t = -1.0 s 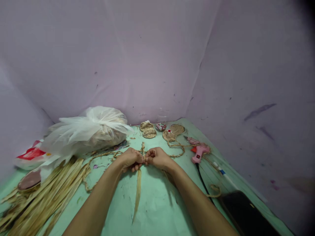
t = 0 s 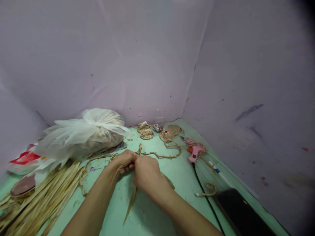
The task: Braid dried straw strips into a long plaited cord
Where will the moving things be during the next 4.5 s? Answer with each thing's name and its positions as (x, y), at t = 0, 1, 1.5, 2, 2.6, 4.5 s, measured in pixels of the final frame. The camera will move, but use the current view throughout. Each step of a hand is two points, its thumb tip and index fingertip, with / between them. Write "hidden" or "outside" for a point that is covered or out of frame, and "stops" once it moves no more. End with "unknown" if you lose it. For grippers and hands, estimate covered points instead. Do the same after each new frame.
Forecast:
plaited straw cord with loose ends: (140, 152) (140, 160) (141, 158) (143, 156) (142, 161) (140, 152)
right hand: (135, 174)/(132, 171) (143, 164)/(142, 166) unknown

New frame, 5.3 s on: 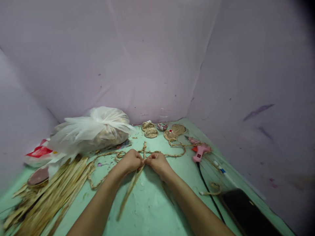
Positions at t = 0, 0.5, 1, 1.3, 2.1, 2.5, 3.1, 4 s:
left hand: (141, 165)/(141, 168) (143, 171)/(145, 172) (147, 163)/(148, 166) (147, 165)/(146, 165) (144, 165)/(142, 164) (145, 164)/(141, 164) (146, 172)/(146, 172) (146, 167)/(146, 169)

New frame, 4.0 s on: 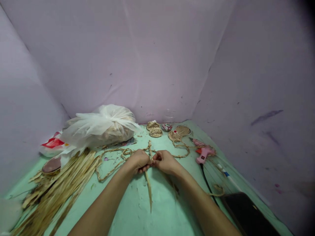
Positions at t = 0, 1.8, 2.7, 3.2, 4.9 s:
left hand: (151, 164)/(151, 166) (152, 172)/(152, 174) (151, 163)/(150, 167) (150, 164)/(150, 163) (151, 166)/(152, 167)

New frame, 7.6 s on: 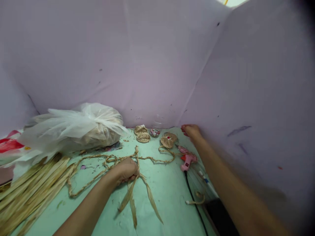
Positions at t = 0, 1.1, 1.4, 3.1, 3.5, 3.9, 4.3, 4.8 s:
left hand: (138, 174)/(136, 178) (137, 171)/(134, 173) (134, 174)/(134, 177) (137, 175)/(137, 177) (137, 177)/(136, 177) (136, 178)/(134, 178) (137, 177)/(134, 178) (133, 178)/(133, 182)
right hand: (183, 127)/(180, 126) (138, 169)/(139, 172) (137, 171)/(138, 176) (141, 175)/(140, 175) (143, 176)/(143, 175) (134, 190)/(134, 187) (141, 171)/(138, 175) (139, 175)/(138, 177)

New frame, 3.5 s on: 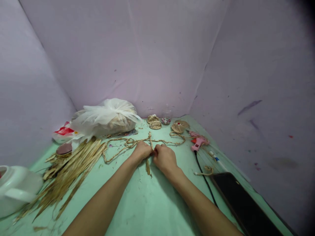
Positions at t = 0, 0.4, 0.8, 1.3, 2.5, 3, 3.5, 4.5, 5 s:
left hand: (151, 153)/(150, 153) (150, 153)/(148, 153) (151, 152)/(148, 153) (147, 153)/(148, 155) (151, 153)/(151, 154) (152, 153)/(150, 153) (152, 154)/(149, 155) (119, 134)/(117, 137) unknown
right hand: (156, 152)/(156, 153) (149, 161)/(149, 160) (154, 149)/(152, 152) (152, 152)/(152, 154) (153, 152)/(152, 153) (155, 156)/(154, 157) (158, 146)/(156, 146) (151, 152)/(153, 155) (150, 152)/(154, 155)

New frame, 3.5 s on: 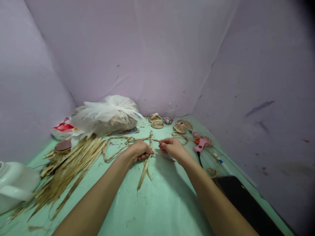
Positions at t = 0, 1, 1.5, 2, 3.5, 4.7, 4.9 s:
single dried straw strip: hidden hidden hidden (86, 145) (155, 166) (159, 166) (171, 163)
left hand: (153, 153)/(151, 154) (120, 131)/(118, 135) unknown
right hand: (160, 145)/(158, 146) (152, 151)/(155, 154) (151, 151)/(155, 154) (151, 151)/(155, 154) (155, 152)/(154, 152) (157, 150)/(158, 151) (157, 150)/(159, 151)

